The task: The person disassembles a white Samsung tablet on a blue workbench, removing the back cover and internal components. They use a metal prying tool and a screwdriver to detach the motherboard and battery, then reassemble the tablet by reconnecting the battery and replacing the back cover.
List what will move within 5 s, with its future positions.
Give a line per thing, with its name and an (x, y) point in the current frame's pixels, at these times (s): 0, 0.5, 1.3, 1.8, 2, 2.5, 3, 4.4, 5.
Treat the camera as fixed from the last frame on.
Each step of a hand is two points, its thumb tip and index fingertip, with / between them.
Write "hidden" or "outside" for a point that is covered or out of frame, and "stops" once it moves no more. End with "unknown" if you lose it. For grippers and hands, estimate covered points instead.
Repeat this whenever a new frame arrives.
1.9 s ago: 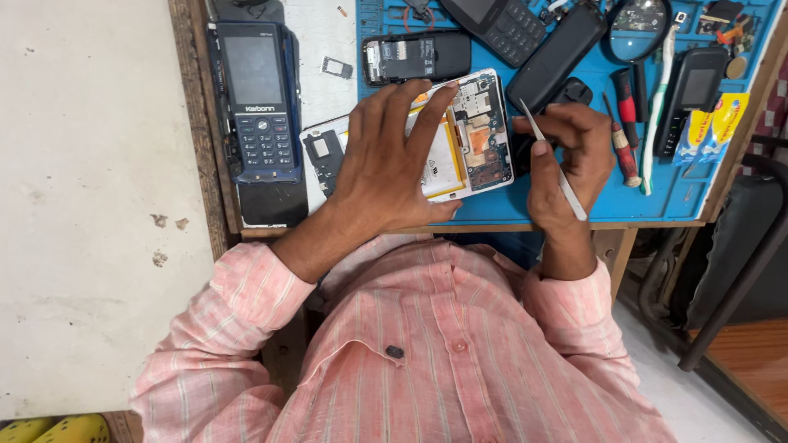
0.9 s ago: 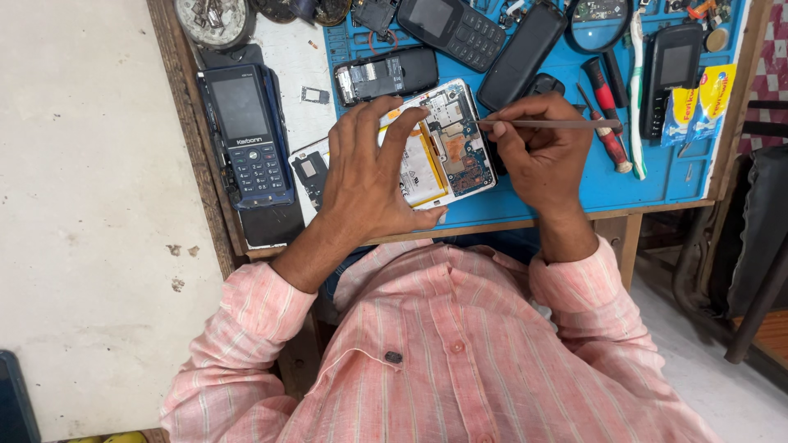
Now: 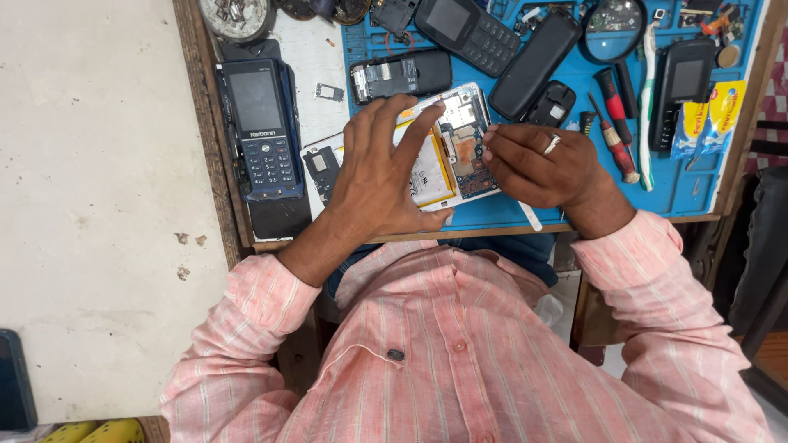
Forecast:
opened white Samsung tablet: (404, 155) (419, 172) (421, 163) (419, 162) stops
flat metal prying tweezers: (517, 197) (557, 156) (556, 81) stops
blue tablet motherboard: (469, 148) (469, 148) (469, 148) (469, 148) (469, 148) (469, 148) (469, 148) (470, 163) (471, 164)
left hand: (442, 215)/(435, 107) (459, 227)/(455, 129) (460, 215)/(445, 140) (459, 217)/(445, 137) (461, 217)/(444, 135) (462, 219)/(444, 137) (461, 217)/(446, 137) (456, 219)/(442, 138) (455, 220)/(441, 137)
right hand: (491, 149)/(492, 154) (535, 103)/(533, 109) (568, 114)/(592, 104) (479, 156)/(471, 139) (475, 150)/(471, 139) (480, 164)/(476, 150) (477, 163)/(473, 151) (480, 120)/(474, 96) (492, 115)/(492, 102)

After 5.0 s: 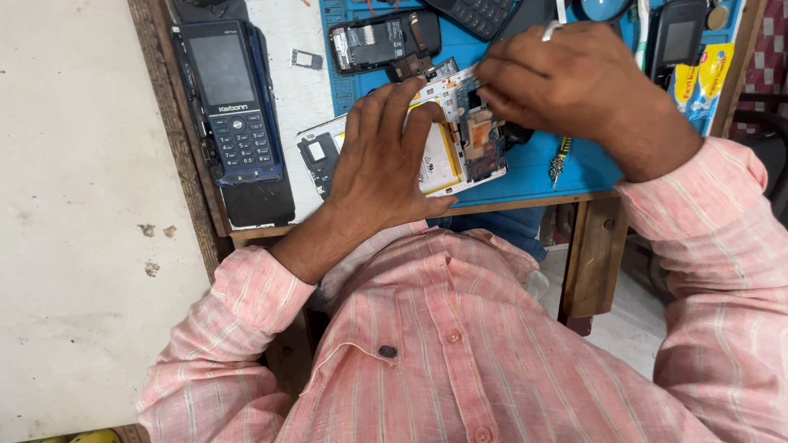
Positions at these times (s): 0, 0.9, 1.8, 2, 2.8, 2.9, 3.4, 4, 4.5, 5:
opened white Samsung tablet: (404, 140) (404, 157) stops
flat metal prying tweezers: (561, 10) (561, 10) (561, 10) (561, 10) (561, 10) (561, 10) (561, 10) (561, 10) (583, 42) (703, 83)
blue tablet motherboard: (477, 130) (447, 117) (428, 110) (428, 109) (433, 108) (433, 112) (499, 96) (506, 101) (516, 111) (489, 118)
left hand: (448, 200)/(434, 112) (409, 122)/(412, 53) (414, 122)/(397, 53) (427, 137)/(414, 61) (429, 150)/(428, 85) (431, 153)/(431, 90) (430, 159)/(456, 114) (488, 143)/(492, 69) (484, 146)/(494, 85) (467, 156)/(490, 82)
right hand: (488, 87)/(488, 72) (496, 153)/(502, 163) (458, 129)/(463, 105) (448, 128)/(456, 105) (446, 127)/(452, 124) (456, 116)/(461, 117) (554, 100)/(560, 92) (559, 100)/(581, 86) (572, 96)/(580, 103) (613, 100)/(647, 90)

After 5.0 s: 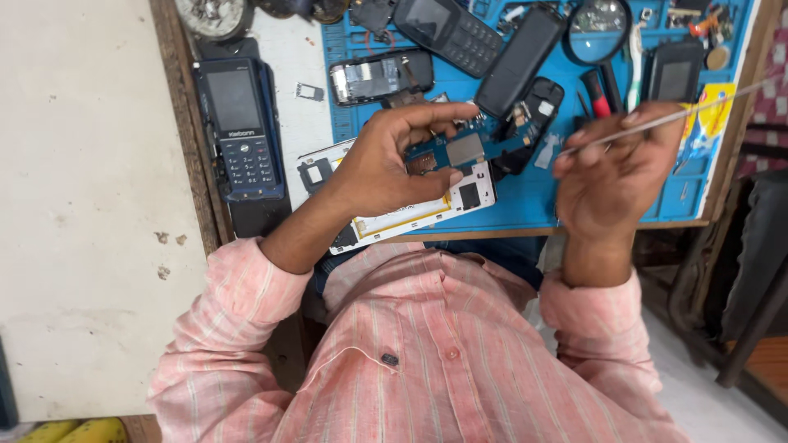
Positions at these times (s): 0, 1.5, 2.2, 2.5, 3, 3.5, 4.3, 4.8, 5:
flat metal prying tweezers: (665, 119) (528, 199) (518, 220) (517, 203) (501, 235) (552, 172) (576, 65) stops
blue tablet motherboard: (468, 145) (431, 155) (429, 157) (429, 157) (428, 157) (433, 162) (449, 136) (459, 131) (462, 133)
left hand: (455, 178)/(476, 111) (437, 180)/(455, 137) (431, 146)/(452, 144) (433, 147)/(455, 142) (433, 145)/(452, 144) (437, 154)/(460, 145) (444, 159)/(455, 106) (451, 168)/(460, 103) (451, 172)/(459, 106)
right hand: (595, 130)/(627, 122) (456, 171)/(469, 179) (456, 165)/(467, 181) (451, 167)/(464, 178) (446, 177)/(454, 187) (511, 147)/(527, 149) (562, 175)/(599, 138) (577, 153)/(586, 137) (580, 150)/(584, 139)

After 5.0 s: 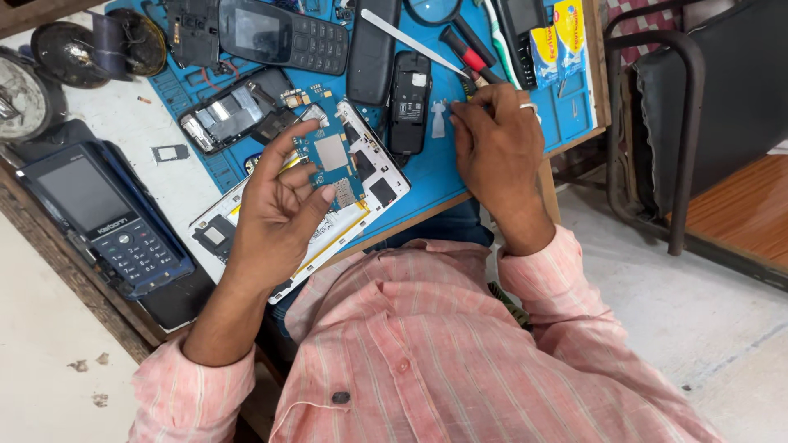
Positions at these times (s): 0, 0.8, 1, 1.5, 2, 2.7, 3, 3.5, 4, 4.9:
blue tablet motherboard: (329, 149) (334, 161) (334, 162) (335, 161) (308, 150) (301, 134) (305, 132) (311, 137) (322, 144) (314, 158)
left hand: (335, 192)/(314, 123) (320, 186)/(323, 142) (314, 181)/(328, 151) (300, 182)/(317, 153) (300, 177)/(306, 136) (299, 167)/(288, 127) (302, 168)/(286, 127) (306, 171)/(296, 121) (316, 177)/(296, 133) (314, 183)/(303, 135)
right hand: (456, 118)/(455, 108) (454, 126)/(452, 106) (454, 132)/(452, 108) (452, 132)/(453, 123) (461, 124)/(454, 109) (451, 142)/(449, 124) (447, 137)/(449, 130) (447, 147)/(449, 137) (443, 126)/(435, 129) (328, 136)/(328, 126)

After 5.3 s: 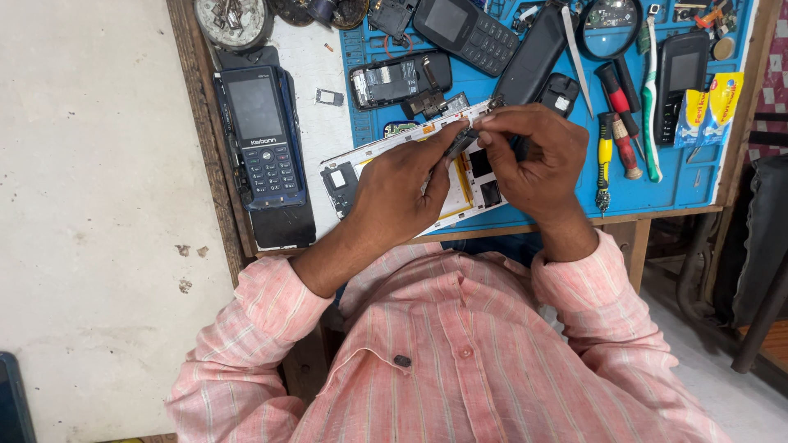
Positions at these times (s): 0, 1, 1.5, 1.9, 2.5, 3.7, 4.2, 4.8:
blue tablet motherboard: (463, 138) (468, 137) (471, 125) (453, 122) (436, 128) outside hidden hidden
left hand: (443, 163)/(459, 120) (433, 172)/(465, 117) (441, 145)/(459, 104) (437, 138)/(447, 93) (431, 136)/(434, 92) outside unknown
right hand: (481, 128)/(489, 123) (488, 138)/(484, 142) (529, 138)/(530, 136) (562, 140)/(565, 134) (449, 149)/(476, 126) (564, 184)/(569, 175) (572, 193)/(579, 184) (560, 208)/(566, 197)

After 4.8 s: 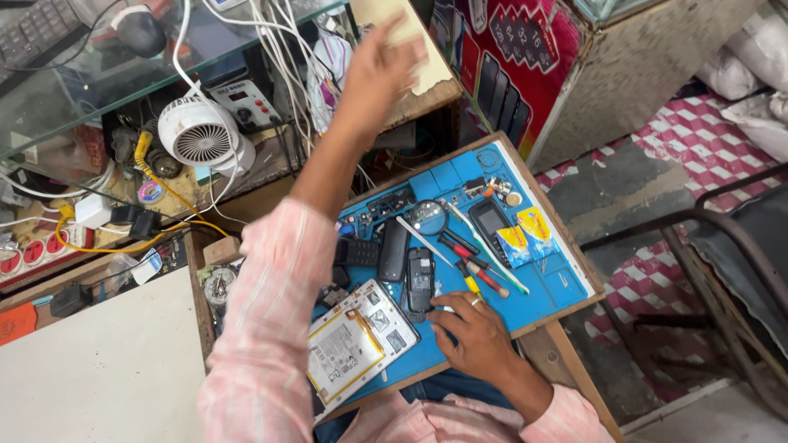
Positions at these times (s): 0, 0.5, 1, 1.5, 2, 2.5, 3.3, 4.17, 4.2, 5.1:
opened white Samsung tablet: (351, 345) (351, 345) (351, 345) (351, 345) (351, 345) (351, 345) (351, 345) (341, 350) (340, 350) (206, 338)
left hand: (413, 54)/(406, 21) (309, 297)/(314, 258) (317, 341)/(309, 312) (322, 347)/(317, 321) (322, 345)/(317, 322) (322, 344)/(318, 323) (326, 353)/(314, 323) (346, 391)/(322, 313) (346, 391)/(321, 313) (225, 365)/(134, 324)
right hand: (436, 327)/(432, 317) (422, 328)/(421, 319) (404, 312)/(402, 306) (398, 304)/(398, 299) (394, 309)/(393, 302) (395, 318)/(392, 310) (398, 325)/(398, 308) (380, 366)/(376, 325) (379, 368)/(377, 325) (325, 303)/(305, 278)

